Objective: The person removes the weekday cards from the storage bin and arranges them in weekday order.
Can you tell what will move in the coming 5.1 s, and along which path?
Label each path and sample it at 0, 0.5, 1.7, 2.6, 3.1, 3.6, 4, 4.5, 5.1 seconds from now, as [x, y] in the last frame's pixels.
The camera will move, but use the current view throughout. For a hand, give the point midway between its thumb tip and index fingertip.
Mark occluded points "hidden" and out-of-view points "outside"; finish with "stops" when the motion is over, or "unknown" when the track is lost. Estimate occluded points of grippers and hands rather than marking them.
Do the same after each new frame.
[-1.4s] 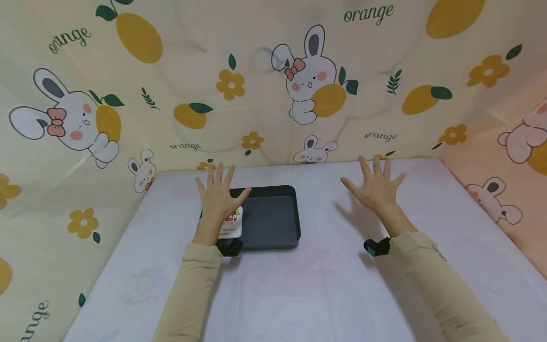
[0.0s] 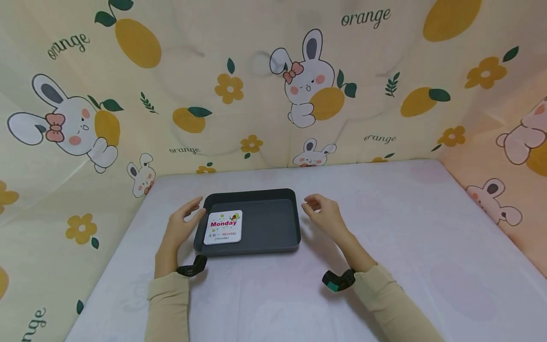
white Monday card: [223, 227] [223, 227] [223, 227] [222, 225] [224, 225] [222, 225] [225, 224] [230, 220] [241, 214]
left hand: [209, 203] [207, 213] stops
right hand: [309, 203] [286, 209] [251, 223] [242, 226] [245, 227] [243, 226] [246, 224] [252, 220] [264, 213]

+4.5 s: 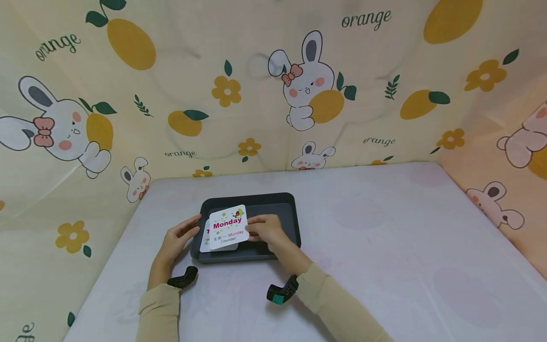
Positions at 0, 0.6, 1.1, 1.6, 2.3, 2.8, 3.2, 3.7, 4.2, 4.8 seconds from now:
white Monday card: [228, 227] [239, 220] [249, 217] [262, 208] [293, 197] [307, 193] [316, 191] [320, 195] [319, 198] [317, 199]
right hand: [251, 225] [262, 218] [272, 214] [285, 208] [315, 198] [330, 196] [339, 194] [343, 197] [340, 200] [339, 200]

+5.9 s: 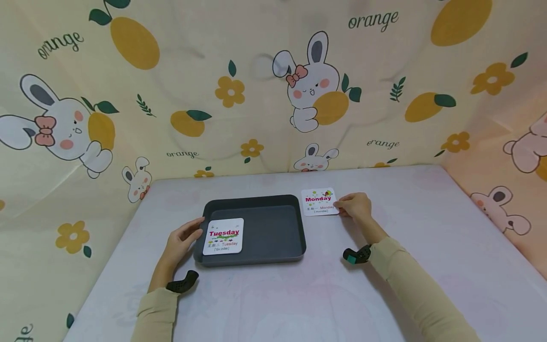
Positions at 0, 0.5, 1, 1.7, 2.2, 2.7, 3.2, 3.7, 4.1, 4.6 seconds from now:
right hand: [342, 203] [344, 204] [333, 208] [310, 218] [294, 227] [277, 232] [262, 233] [253, 236] [249, 237] [248, 237]

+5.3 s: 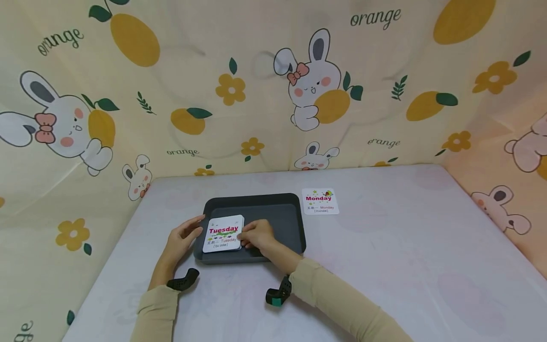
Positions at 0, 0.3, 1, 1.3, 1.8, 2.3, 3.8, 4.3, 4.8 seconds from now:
white Tuesday card: [223, 233] [224, 232] [225, 232] [226, 233] [225, 232] [231, 229] [262, 217] [273, 212] [286, 204]
right hand: [244, 235] [244, 235] [246, 234] [245, 234] [246, 232] [253, 229] [287, 216] [298, 211] [310, 203]

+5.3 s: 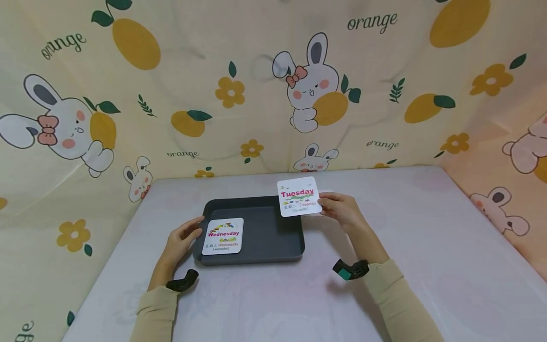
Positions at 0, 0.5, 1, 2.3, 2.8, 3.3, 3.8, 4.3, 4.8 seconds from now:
white Tuesday card: [299, 197] [313, 191] [328, 189] [352, 195] [355, 198] [358, 200] stops
right hand: [323, 197] [338, 193] [351, 191] [375, 196] [379, 198] [381, 199] [383, 201] stops

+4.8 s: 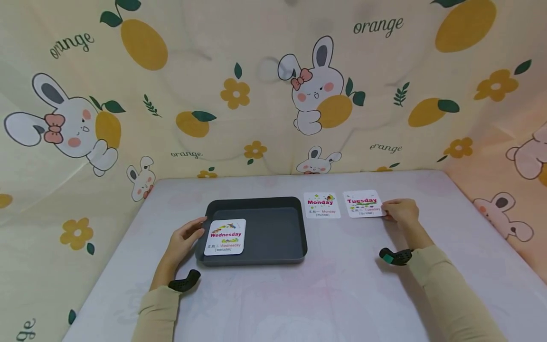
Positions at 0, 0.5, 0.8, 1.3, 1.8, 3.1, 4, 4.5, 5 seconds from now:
right hand: [387, 206] [390, 207] [389, 209] [369, 215] [348, 220] [307, 230] [272, 234] [260, 236] [257, 235]

